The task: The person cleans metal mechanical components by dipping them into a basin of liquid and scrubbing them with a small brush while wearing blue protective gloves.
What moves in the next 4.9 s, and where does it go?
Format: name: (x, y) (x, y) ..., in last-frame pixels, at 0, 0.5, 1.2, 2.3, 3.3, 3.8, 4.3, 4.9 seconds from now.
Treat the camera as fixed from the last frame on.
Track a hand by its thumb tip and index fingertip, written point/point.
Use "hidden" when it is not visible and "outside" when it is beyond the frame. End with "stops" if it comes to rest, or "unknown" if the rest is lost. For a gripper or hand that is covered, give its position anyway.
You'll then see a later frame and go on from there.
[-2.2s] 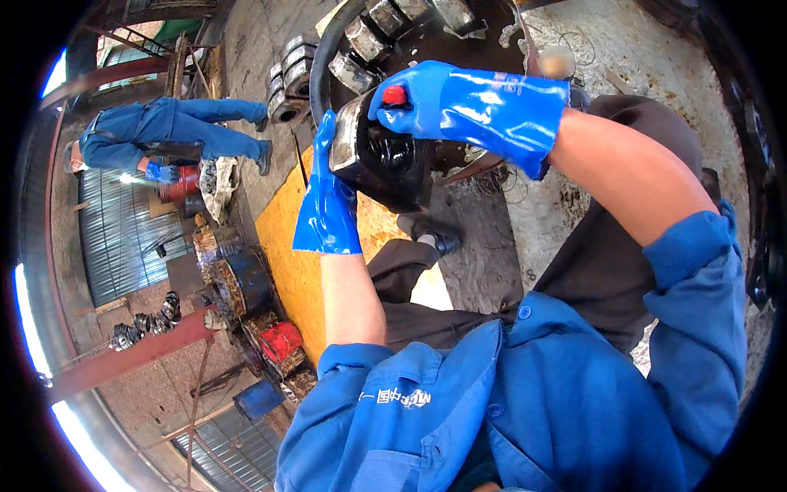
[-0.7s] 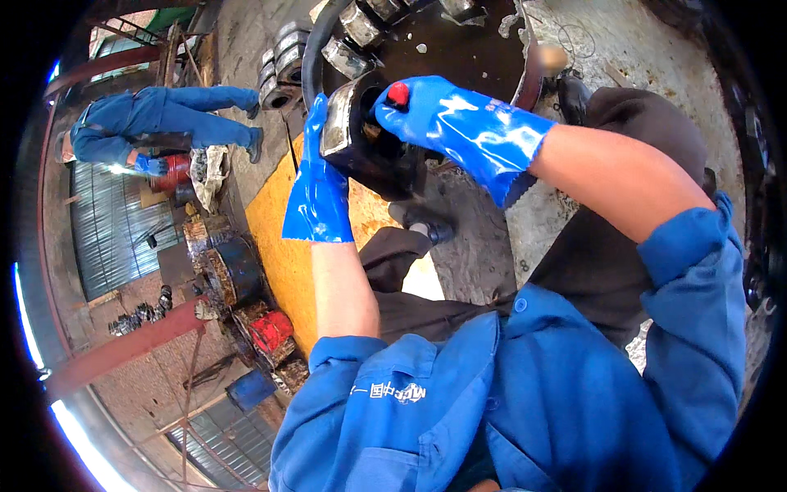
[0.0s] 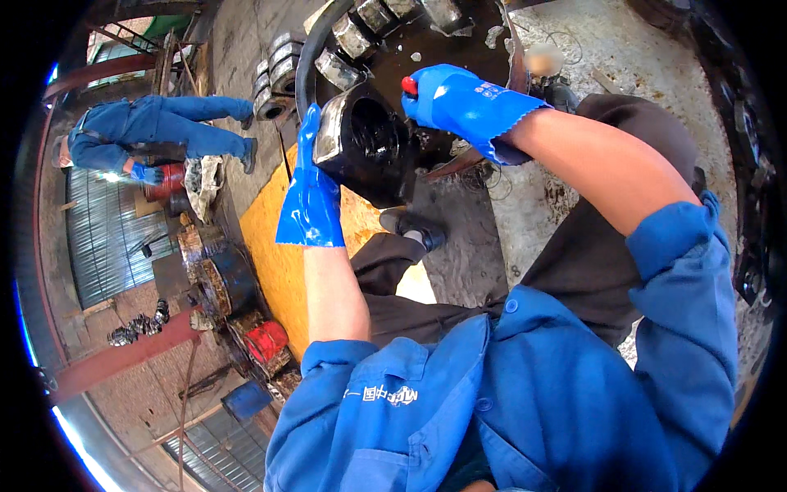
small red-handled brush: (411, 90) (431, 117) (420, 147) hidden hidden hidden hidden hidden
left hand: (317, 111)/(336, 103) (318, 114)/(336, 104) (326, 127)/(342, 113) (334, 121)/(346, 103) (343, 121)/(340, 101) (324, 127)/(336, 106) (326, 112)/(335, 100) unknown
right hand: (407, 101)/(418, 97) (439, 125)/(442, 118) (391, 104)/(388, 93) (317, 149)/(333, 157) (315, 149)/(314, 151) (331, 148)/(333, 150) (324, 149)/(329, 141) unknown

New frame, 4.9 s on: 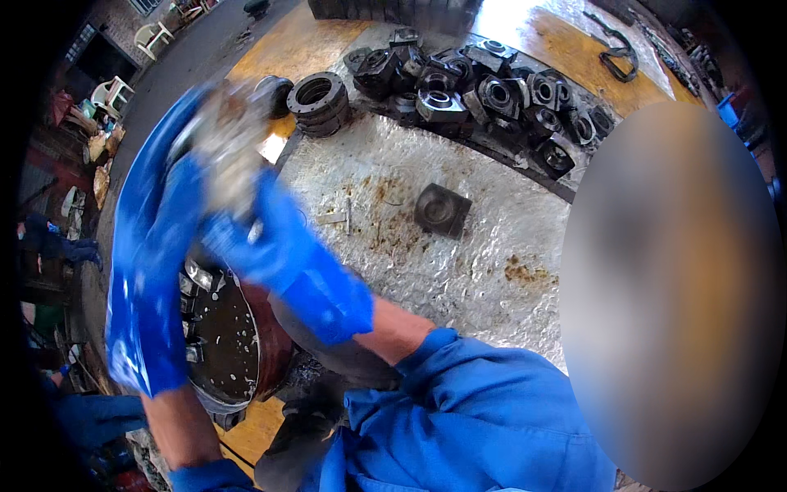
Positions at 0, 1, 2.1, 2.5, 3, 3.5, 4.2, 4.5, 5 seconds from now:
small red-handled brush: hidden hidden (270, 361) (244, 328) (271, 348) (276, 346) (280, 343) (282, 335) (287, 329)
metal bearing housing: (200, 276) (200, 276) (200, 276) (200, 276) (200, 276) (210, 251) (215, 256) (218, 271) (236, 294)
left hand: (186, 184)/(160, 133) (202, 348)/(198, 337) (181, 366)/(177, 359) (190, 359)/(190, 354) (214, 335)/(209, 329) (231, 251)/(222, 260) (237, 257)/(234, 258) (238, 273)/(239, 275) (246, 312)/(248, 306)
right hand: (240, 200)/(249, 175) (184, 303)/(176, 290) (269, 360)/(271, 357) (246, 344)/(252, 331) (274, 354)/(270, 351) (273, 358)/(273, 355) (277, 352)/(278, 352) (278, 342)/(280, 342) (283, 333)/(284, 329)

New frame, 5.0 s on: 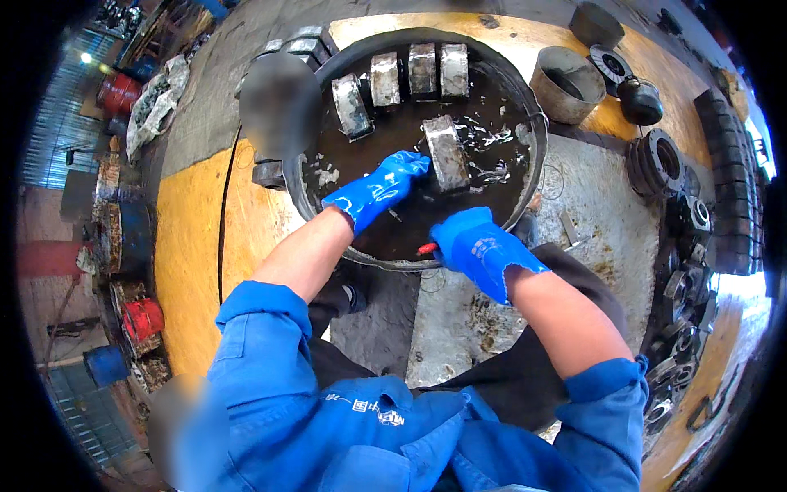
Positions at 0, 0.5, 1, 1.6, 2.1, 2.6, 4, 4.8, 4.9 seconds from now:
small red-handled brush: (440, 245) (462, 164) (444, 130) (406, 159) (440, 133) (367, 199) (422, 155) (421, 142) (452, 131)
metal bearing housing: (445, 154) (409, 180) (410, 177) (386, 177) (385, 175) stops
left hand: (418, 168)/(426, 166) (386, 192)/(393, 188) (430, 216)/(382, 179) (388, 204)/(377, 158) (367, 166)/(349, 144) (343, 132)/(337, 133) (352, 148)/(348, 142) (320, 149)/(326, 142) (317, 148)/(323, 141)
right hand: (443, 255)/(443, 247) (453, 175)/(464, 175) (423, 137)/(421, 123) (395, 164)/(390, 151) (425, 130)/(424, 122) (350, 199)/(345, 186) (408, 154)/(404, 138) (421, 125)/(419, 128) (449, 114)/(449, 118)

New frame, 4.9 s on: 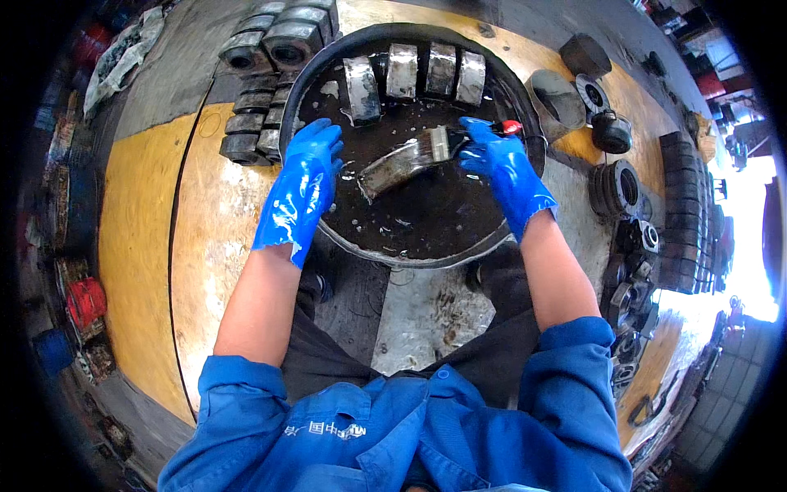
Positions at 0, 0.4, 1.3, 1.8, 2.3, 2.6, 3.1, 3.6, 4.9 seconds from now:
small red-handled brush: (465, 138) (464, 148) (433, 157) (466, 141) (468, 139) (461, 137) (360, 227) (363, 181) (468, 158)
left hand: (331, 128)/(331, 121) (327, 121)/(330, 114) (314, 122)/(318, 112) (322, 119)/(326, 109) (334, 115)/(334, 108) (327, 112)/(328, 102) (324, 100)/(324, 92) (335, 96)/(326, 94) (392, 177)/(387, 133)
right hand: (468, 122)/(462, 124) (457, 147)/(456, 141) (432, 139)/(423, 139) (465, 129)/(459, 126) (460, 136)/(453, 135) (450, 136)/(448, 133) (359, 220)/(344, 199) (348, 191)/(353, 180) (470, 145)/(470, 160)

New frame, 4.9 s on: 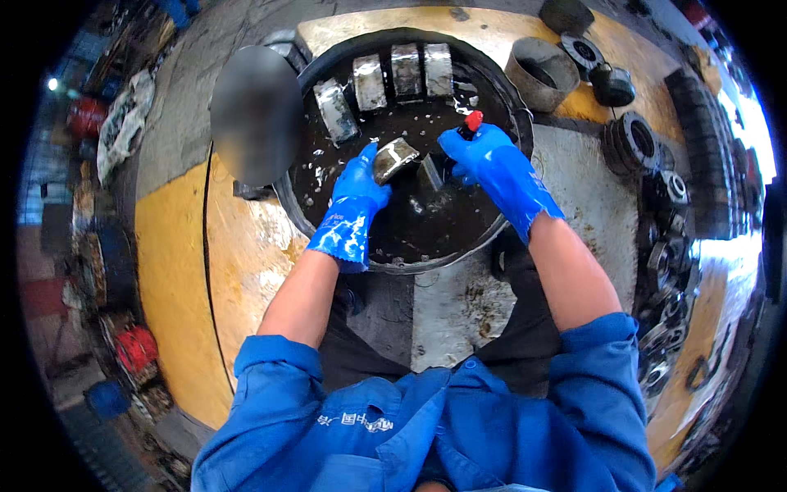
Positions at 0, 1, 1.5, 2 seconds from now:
small red-handled brush: (448, 153) (412, 157) (396, 161) (402, 160)
metal bearing housing: (395, 164) (360, 163) (356, 166) (351, 168)
left hand: (387, 186)/(372, 145) (363, 182)/(358, 170) (348, 169)/(362, 171) (355, 159)/(363, 152)
right hand: (444, 139)/(451, 153) (406, 175)/(410, 150) (388, 178)/(395, 156) (383, 163)/(377, 165)

